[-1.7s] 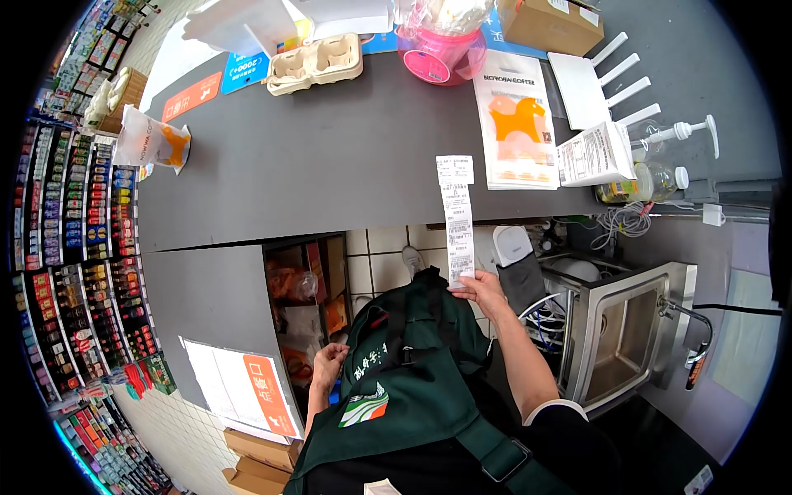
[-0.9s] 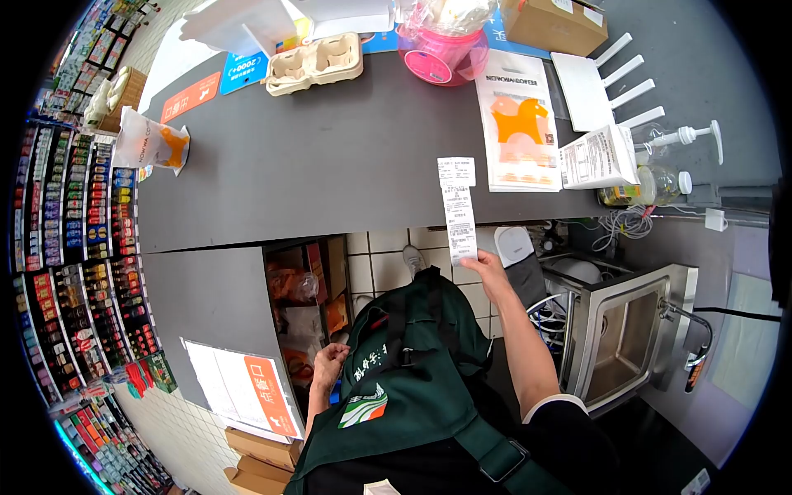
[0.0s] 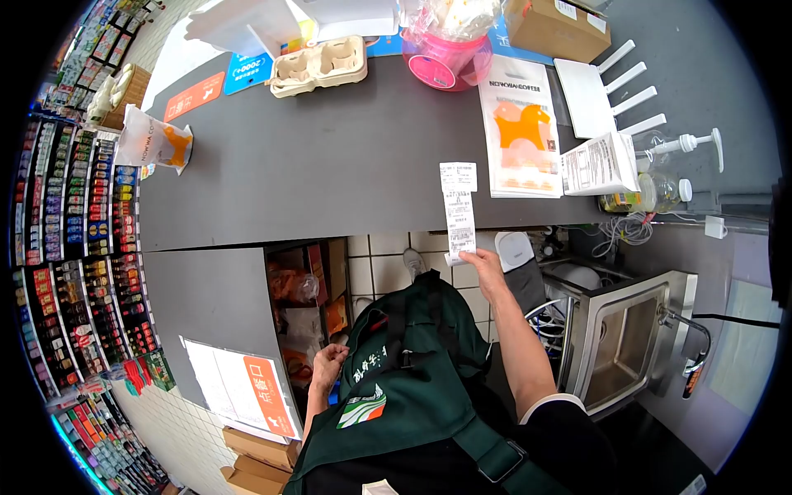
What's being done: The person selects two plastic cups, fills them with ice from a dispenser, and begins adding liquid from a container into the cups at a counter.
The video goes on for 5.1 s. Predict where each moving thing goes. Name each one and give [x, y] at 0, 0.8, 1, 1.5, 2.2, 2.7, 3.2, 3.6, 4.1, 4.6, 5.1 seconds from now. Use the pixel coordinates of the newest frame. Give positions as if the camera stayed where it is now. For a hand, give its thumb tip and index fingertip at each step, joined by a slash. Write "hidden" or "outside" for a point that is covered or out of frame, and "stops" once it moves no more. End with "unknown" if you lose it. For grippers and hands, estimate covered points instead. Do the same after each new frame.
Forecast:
left hand: [341, 350]/[342, 347] [348, 351]/[349, 348] [349, 351]/[349, 348] [349, 352]/[350, 350] [349, 355]/[351, 352] [349, 353]/[350, 350] [354, 350]/[355, 347] [356, 349]/[356, 346] [355, 347]/[356, 344] [349, 350]/[350, 348] [334, 367]/[333, 364]
right hand: [460, 255]/[456, 252] [461, 254]/[455, 253] [461, 254]/[456, 253] [460, 253]/[454, 254] [459, 259]/[455, 258] [474, 257]/[488, 241] [476, 241]/[476, 242] [479, 240]/[480, 244] [463, 261]/[466, 259] [468, 271]/[464, 276] [404, 286]/[405, 282]

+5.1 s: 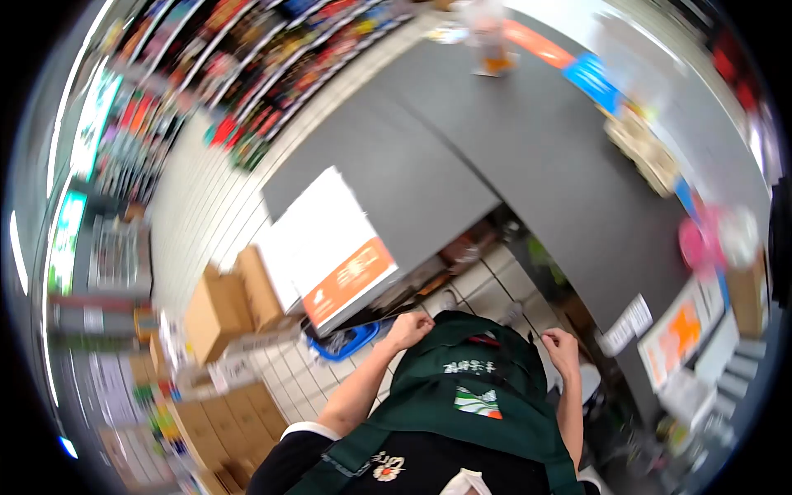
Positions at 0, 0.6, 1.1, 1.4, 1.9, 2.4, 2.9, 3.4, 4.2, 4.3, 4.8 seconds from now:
left hand: [430, 327]/[430, 323] [336, 328]/[322, 313] [345, 338]/[323, 313] [344, 338]/[322, 312] [339, 327]/[317, 305] [338, 325]/[315, 302] [338, 324]/[314, 303] [360, 325]/[356, 327] [378, 420]/[384, 407] [377, 429]/[382, 418] [383, 430]/[391, 424]
right hand: [544, 337]/[544, 335] [387, 284]/[378, 265] [390, 291]/[379, 267] [391, 291]/[378, 266] [385, 282]/[372, 256] [385, 281]/[373, 254] [382, 281]/[371, 253] [425, 275]/[430, 283] [366, 410]/[368, 408] [368, 420]/[368, 424] [384, 445]/[383, 450]

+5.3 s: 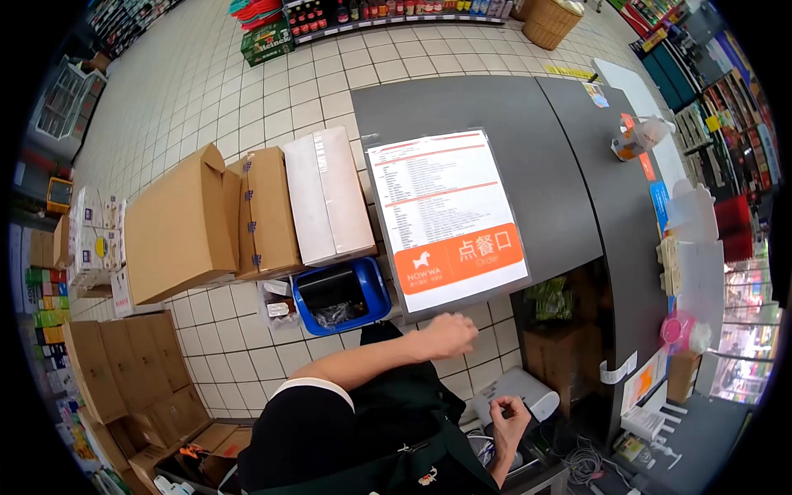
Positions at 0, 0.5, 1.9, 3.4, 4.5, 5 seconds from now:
left hand: [465, 351]/[465, 338] [451, 299]/[452, 279] [441, 441]/[452, 449] [481, 452]/[491, 445] [397, 481]/[404, 483] [326, 479]/[335, 479]
right hand: [493, 403]/[496, 403] [487, 385]/[487, 383] outside outside outside outside

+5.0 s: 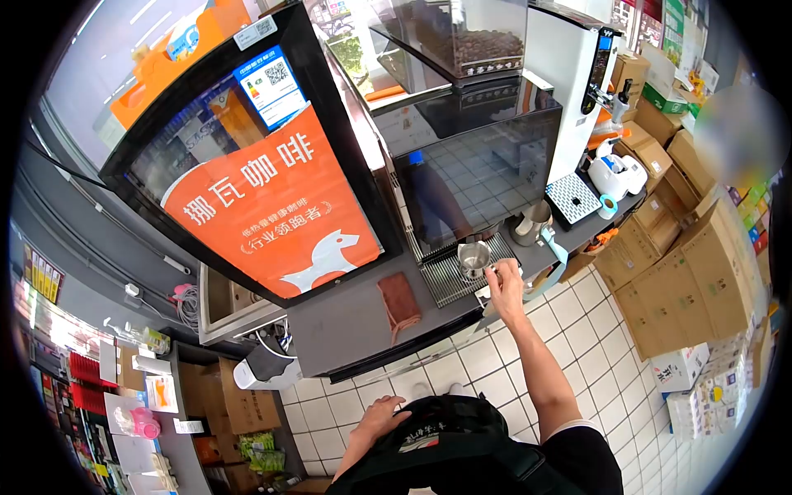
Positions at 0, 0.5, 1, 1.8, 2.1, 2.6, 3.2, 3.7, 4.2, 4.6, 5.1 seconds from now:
clear plastic cup: hidden hidden hidden [612, 77] [601, 73] [601, 68] [641, 83] [628, 116] [632, 131] stops
left hand: [409, 413]/[403, 401] [420, 393]/[416, 378] [440, 386]/[437, 371] [595, 282]/[593, 276] [606, 219]/[604, 215] [636, 157]/[633, 152] [639, 110]/[625, 106] [630, 126]/[611, 125] [635, 143]/[613, 142] stops
right hand: [488, 272]/[494, 268] [485, 244]/[505, 218] [575, 221]/[606, 201] [634, 134]/[639, 125] [605, 88]/[603, 73] [602, 79]/[600, 64] [644, 107]/[644, 92] [624, 115]/[627, 99] [609, 80]/[610, 64] [596, 78]/[598, 67] [611, 76]/[612, 64]

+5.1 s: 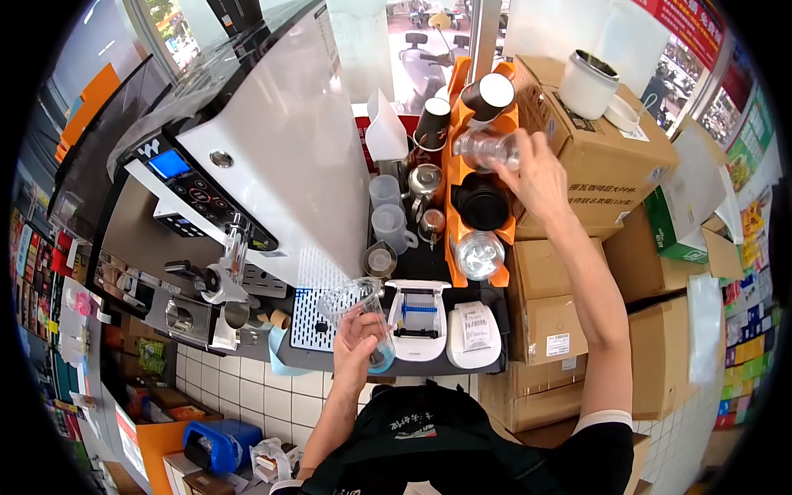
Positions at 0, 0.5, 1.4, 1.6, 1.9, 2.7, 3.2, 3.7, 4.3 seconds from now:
clear plastic cup: [358, 319] [343, 345] [153, 434] [145, 408] [122, 365] [91, 349] [82, 328] [105, 352] [120, 359]
clear plastic cup: [488, 150] [535, 183] [190, 414] [174, 391] [143, 350] [110, 331] [109, 320] [124, 345] [130, 349]
left hand: [375, 338]/[364, 303] [357, 369]/[353, 327] [177, 449]/[173, 419] [167, 419]/[160, 398] [139, 374]/[134, 360] [99, 352]/[102, 348] [92, 345]/[96, 328] [116, 370]/[124, 353] [133, 373]/[139, 357]
right hand: [501, 162]/[520, 134] [550, 220]/[581, 192] [204, 445]/[191, 412] [187, 420]/[177, 389] [150, 375]/[145, 347] [112, 345]/[114, 330] [110, 331]/[114, 322] [135, 357]/[137, 348] [192, 365]/[191, 361]

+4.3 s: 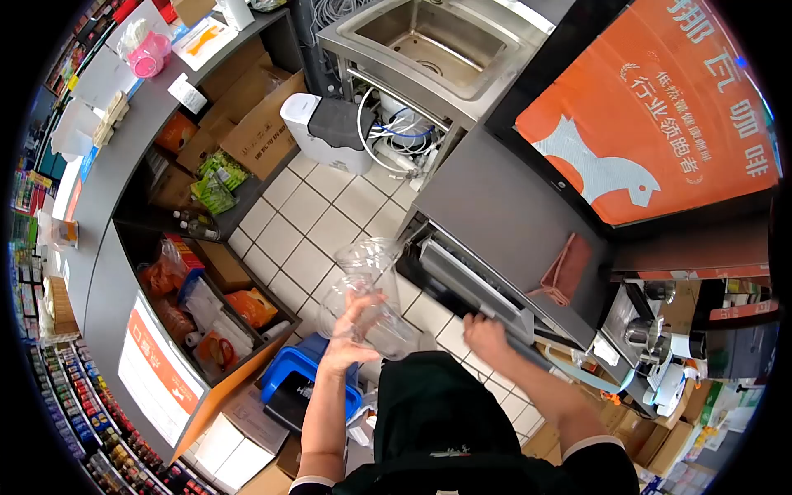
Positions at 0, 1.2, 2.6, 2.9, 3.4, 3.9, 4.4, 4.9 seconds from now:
clear plastic cup: [369, 319] [409, 299] [404, 299] [403, 297] [403, 294] [403, 298] [407, 300] [426, 302]
clear plastic cup: [370, 270] [427, 265] [424, 266] [423, 264] [422, 262] [422, 264] [425, 262] [444, 267]
ice machine door: [476, 319] [437, 330] stops
metal ice scoop: hidden [478, 241] [482, 245] [487, 251] [495, 261] [504, 272] [462, 227] [480, 245]
left hand: [379, 355]/[377, 294] [412, 328]/[423, 291] [408, 334]/[421, 290] [408, 331]/[420, 287] [409, 326]/[419, 285] [407, 330]/[418, 288] [408, 328]/[420, 292] [417, 322]/[436, 294]
right hand: [468, 330]/[474, 324] [486, 243]/[486, 238] [492, 253]/[495, 255] [486, 231]/[487, 227] [508, 239]/[511, 233] [521, 264]/[525, 256] [475, 227]/[475, 224] [501, 260]/[504, 254]

